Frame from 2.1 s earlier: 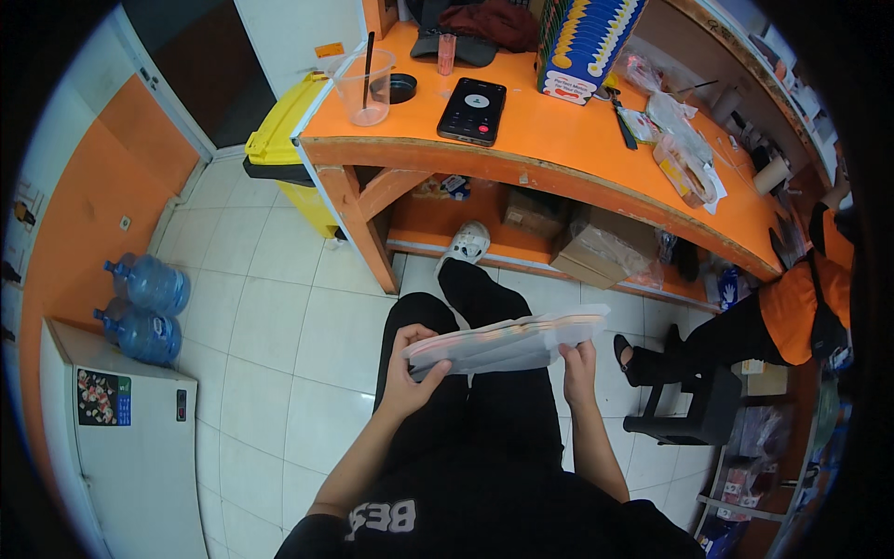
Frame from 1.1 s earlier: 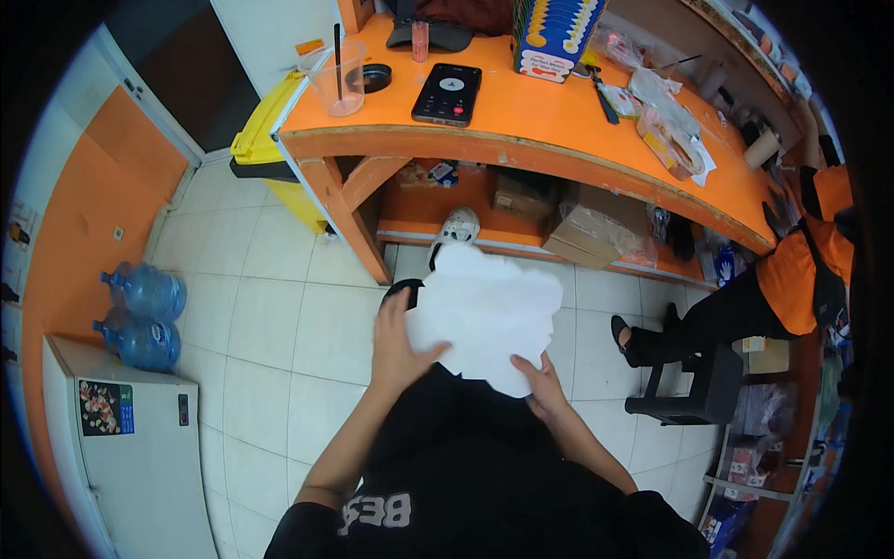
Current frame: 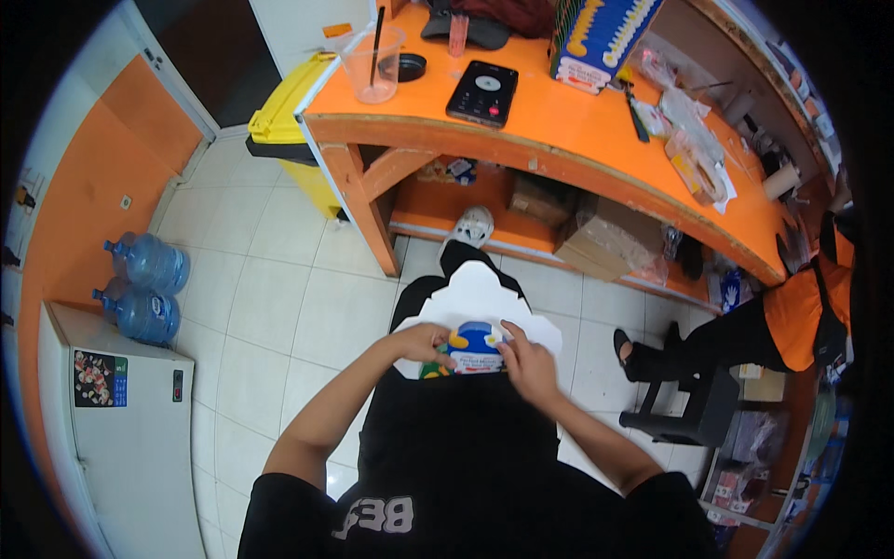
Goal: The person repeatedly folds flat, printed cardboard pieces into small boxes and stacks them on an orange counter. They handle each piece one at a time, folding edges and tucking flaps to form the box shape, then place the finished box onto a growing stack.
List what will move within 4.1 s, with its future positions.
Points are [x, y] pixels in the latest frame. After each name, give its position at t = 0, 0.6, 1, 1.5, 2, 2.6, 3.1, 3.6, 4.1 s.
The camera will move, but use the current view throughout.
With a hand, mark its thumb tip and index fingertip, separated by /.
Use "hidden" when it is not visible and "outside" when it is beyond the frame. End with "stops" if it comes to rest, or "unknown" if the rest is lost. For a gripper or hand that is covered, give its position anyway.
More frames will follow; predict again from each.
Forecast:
stack of flat cardboard box blanks: [476, 316] [473, 322] [480, 318] [483, 304] [463, 355] [462, 331] [465, 327] [467, 324] [474, 319]
left hand: [449, 369]/[452, 350] [467, 349]/[462, 308] [471, 353]/[468, 312] [477, 352]/[499, 325] [426, 404]/[438, 395] [440, 374]/[435, 357] [439, 366]/[427, 354] [441, 350]/[430, 316] [455, 345]/[448, 307]
right hand: [498, 351]/[506, 326] [475, 317]/[484, 294] [477, 325]/[489, 299] [510, 361]/[515, 351] [514, 410]/[494, 383] [491, 367]/[486, 359] [483, 363]/[489, 337] [455, 315]/[477, 287] [463, 321]/[485, 295]

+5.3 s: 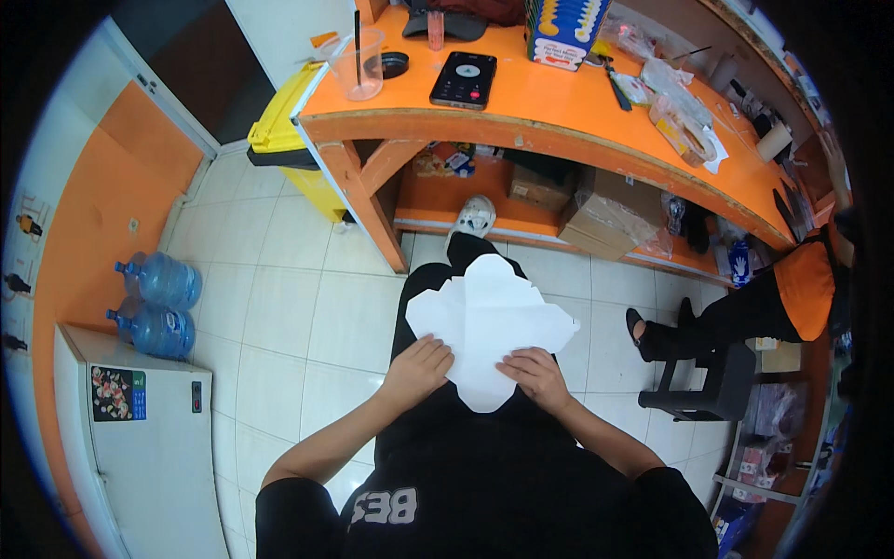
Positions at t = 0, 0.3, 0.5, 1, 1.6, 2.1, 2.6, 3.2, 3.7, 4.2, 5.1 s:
stack of flat cardboard box blanks: [489, 330] [488, 323] [488, 315] [489, 310] [491, 311] [497, 305] [516, 296] [476, 334] [475, 312] stops
left hand: [442, 381]/[451, 353] [456, 381]/[462, 361] [466, 369]/[462, 347] [466, 352]/[460, 334] [477, 329]/[471, 295] [499, 345]/[501, 323] [452, 295]/[454, 256] [443, 383]/[454, 366] [446, 359]/[453, 324] [440, 328]/[433, 294] [466, 335]/[456, 297]
right hand: [518, 372]/[502, 361] [529, 376]/[516, 359] [522, 364]/[517, 346] [488, 316]/[504, 282] [484, 304]/[494, 279] [541, 332]/[527, 321] [581, 311]/[578, 265] [516, 387]/[502, 368] [498, 347]/[499, 329] [462, 307]/[480, 278] [496, 320]/[509, 292]

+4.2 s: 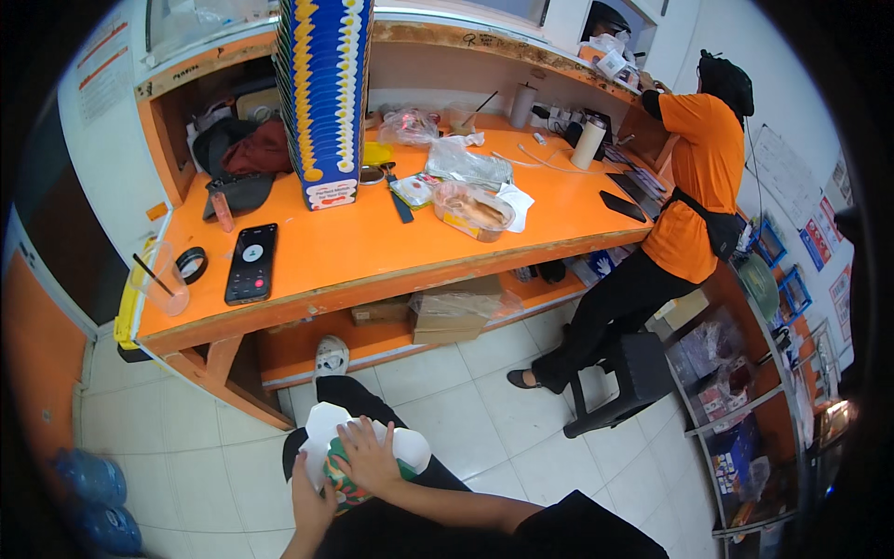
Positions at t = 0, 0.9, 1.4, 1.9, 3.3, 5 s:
stack of flat cardboard box blanks: [356, 454] [351, 453] [337, 452] [344, 481] [356, 475] [297, 542]
left hand: [327, 482]/[308, 456] [354, 479]/[329, 451] [385, 500]/[381, 474] [350, 520]/[357, 503] [351, 483]/[300, 469] [272, 475]/[307, 431]
right hand: [337, 458]/[342, 427] [373, 457]/[373, 429] [393, 490]/[390, 471] [412, 479]/[384, 471] [404, 494]/[425, 454] [348, 459]/[355, 460]

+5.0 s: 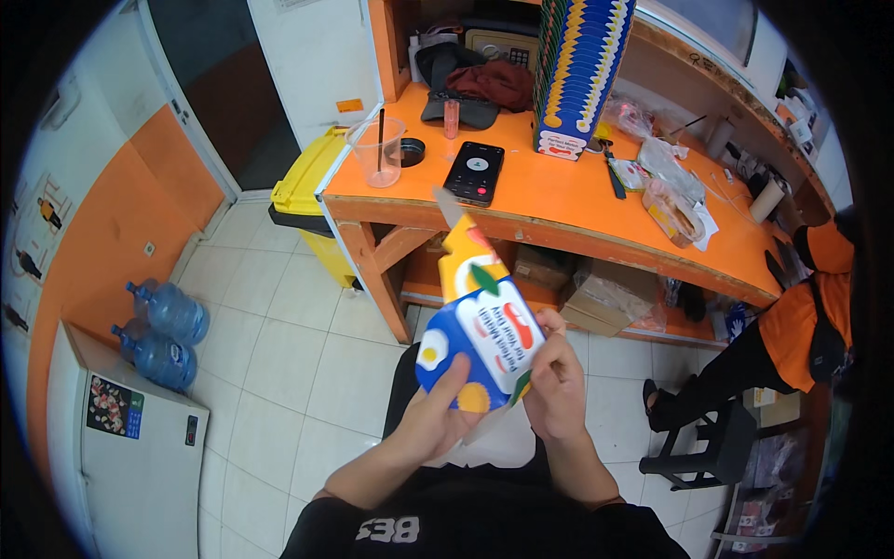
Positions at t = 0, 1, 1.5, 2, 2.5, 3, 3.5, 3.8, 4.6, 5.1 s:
colorful printed cardboard box: [479, 328] [462, 421] [516, 350] [483, 401] [465, 351] [481, 350] [524, 325] [477, 403] [460, 451] [472, 454]
left hand: [452, 357]/[487, 335] [469, 417]/[477, 380] [454, 422]/[463, 404] [446, 412]/[444, 382] [469, 359]/[480, 339] [496, 385]/[506, 372] [483, 401]/[484, 379] [477, 396]/[460, 364] [465, 448]/[470, 430] [454, 478]/[465, 462]
right hand: [534, 369]/[535, 373] [510, 441]/[481, 416] [544, 322]/[556, 299] [495, 408]/[488, 395] [500, 365]/[514, 372] [502, 339]/[538, 286] [563, 319]/[570, 293] [489, 398]/[484, 367] [510, 445]/[487, 437] [489, 451]/[483, 429]

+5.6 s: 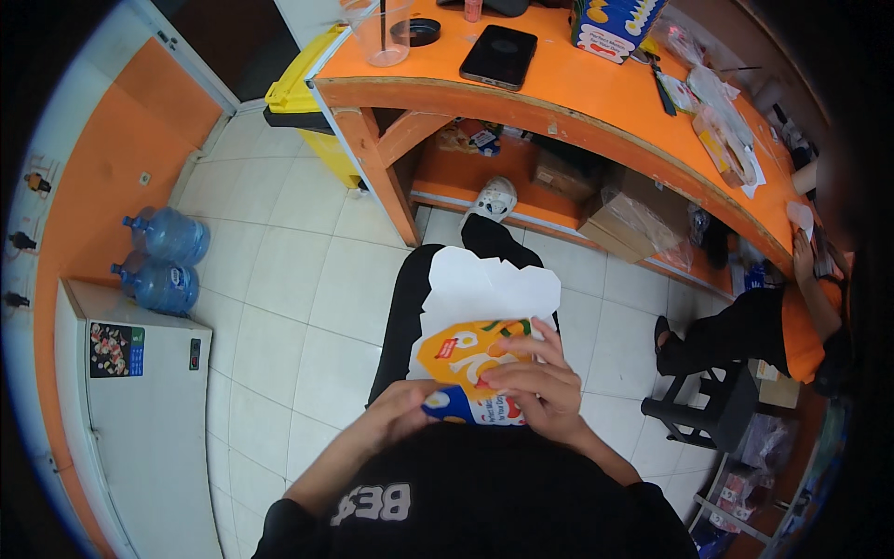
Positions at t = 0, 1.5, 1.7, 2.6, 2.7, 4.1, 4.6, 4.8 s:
stack of flat cardboard box blanks: [489, 300] [489, 300] [489, 300] [490, 325] [492, 323] [491, 348] stops
colorful printed cardboard box: [482, 370] [606, 119] [632, 74] [636, 66] stops
left hand: [425, 395]/[465, 374] [459, 325]/[480, 255] [460, 282]/[460, 258] [510, 64]/[487, 34] [514, 127]/[505, 87] [477, 390]/[488, 366] [466, 348]/[482, 311] [484, 361]/[490, 340]
right hand: [495, 389]/[489, 381] [606, 169]/[641, 96] [633, 86]/[656, 56] [516, 357]/[560, 331] [532, 352]/[555, 346] [532, 324]/[515, 323] [530, 380]/[539, 293] [505, 352]/[500, 300]

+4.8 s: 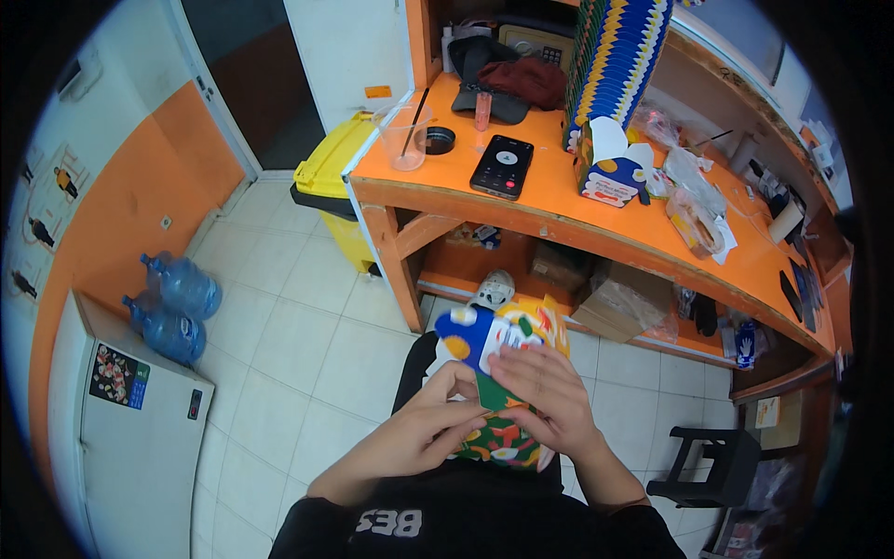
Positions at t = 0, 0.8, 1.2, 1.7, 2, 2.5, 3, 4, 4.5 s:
colorful printed cardboard box: [500, 377] [477, 418] [485, 424] [529, 363] [495, 400] [476, 347] [485, 353] [495, 409] [482, 430]
left hand: [482, 416]/[487, 399] [491, 431]/[495, 408] [498, 423]/[499, 406] [481, 418]/[488, 397] [480, 388]/[446, 351] [501, 365]/[509, 344] [519, 384]/[521, 360] [481, 380]/[479, 354] [490, 431]/[495, 411]
right hand: [499, 411]/[496, 369] [527, 425]/[515, 415] [512, 419]/[504, 361] [526, 391]/[533, 356] [520, 389]/[511, 377] [521, 361]/[531, 370] [526, 326]/[562, 298] [512, 377]/[508, 358] [531, 408]/[520, 405]

